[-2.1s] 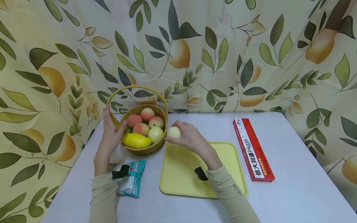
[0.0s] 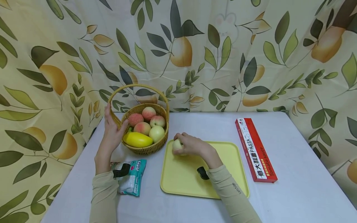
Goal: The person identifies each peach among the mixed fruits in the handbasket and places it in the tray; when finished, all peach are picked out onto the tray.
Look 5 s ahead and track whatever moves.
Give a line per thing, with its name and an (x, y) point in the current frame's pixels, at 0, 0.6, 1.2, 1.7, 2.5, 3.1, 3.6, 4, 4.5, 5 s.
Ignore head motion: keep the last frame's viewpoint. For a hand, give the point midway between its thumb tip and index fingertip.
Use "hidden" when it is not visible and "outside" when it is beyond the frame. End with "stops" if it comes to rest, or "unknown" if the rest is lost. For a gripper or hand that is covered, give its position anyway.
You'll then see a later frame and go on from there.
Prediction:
right hand: (181, 147) (182, 148) (179, 141) (180, 148) (178, 148) (177, 140) (152, 129) (154, 119) (156, 116) (156, 119)

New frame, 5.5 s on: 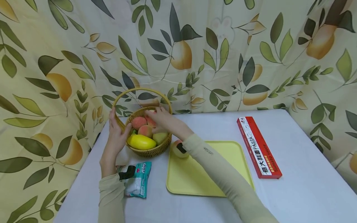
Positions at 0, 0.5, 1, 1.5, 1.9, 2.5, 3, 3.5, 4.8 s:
reddish pink peach: (152, 120) (191, 136) (201, 137) (202, 139) (202, 144) (203, 145) (203, 145) (202, 146) hidden
right hand: (157, 124) (192, 137) (201, 139) (204, 141) (205, 145) (205, 148) (205, 147) (204, 147) (171, 135)

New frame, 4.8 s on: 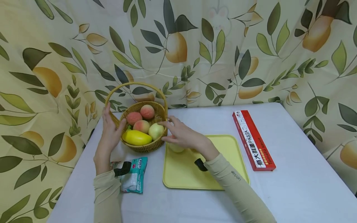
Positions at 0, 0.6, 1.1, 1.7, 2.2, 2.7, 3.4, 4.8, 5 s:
pink and cream peach: (147, 112) (145, 113) (146, 115) (147, 117) (168, 142) (186, 152) (216, 140) (222, 142) (222, 142)
right hand: (167, 130) (149, 114) (153, 115) (151, 119) (171, 150) (186, 155) (217, 143) (224, 141) (224, 142)

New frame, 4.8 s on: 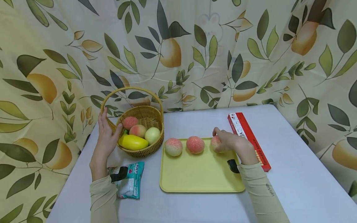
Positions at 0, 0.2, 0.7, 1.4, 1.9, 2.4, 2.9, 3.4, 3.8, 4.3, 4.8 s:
speckled pink peach: (130, 123) (130, 123) (130, 123) (130, 123) (130, 123) (130, 123) (130, 123) (125, 124) (124, 120) (126, 117) (156, 121)
right hand: (220, 143) (220, 144) (219, 143) (222, 140) (212, 132) (197, 115) (139, 126) (129, 121) (126, 121) (129, 118) (158, 121)

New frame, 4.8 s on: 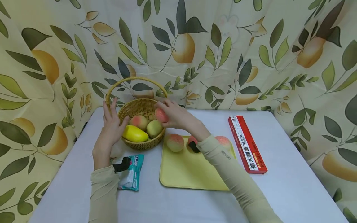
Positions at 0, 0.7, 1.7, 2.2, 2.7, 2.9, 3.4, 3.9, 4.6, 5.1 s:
speckled pink peach: (162, 115) (186, 131) (184, 156) (175, 159) (174, 168) stops
right hand: (165, 116) (188, 131) (186, 156) (179, 160) (178, 168) (178, 168) (179, 167) (175, 162) (145, 122) (144, 126)

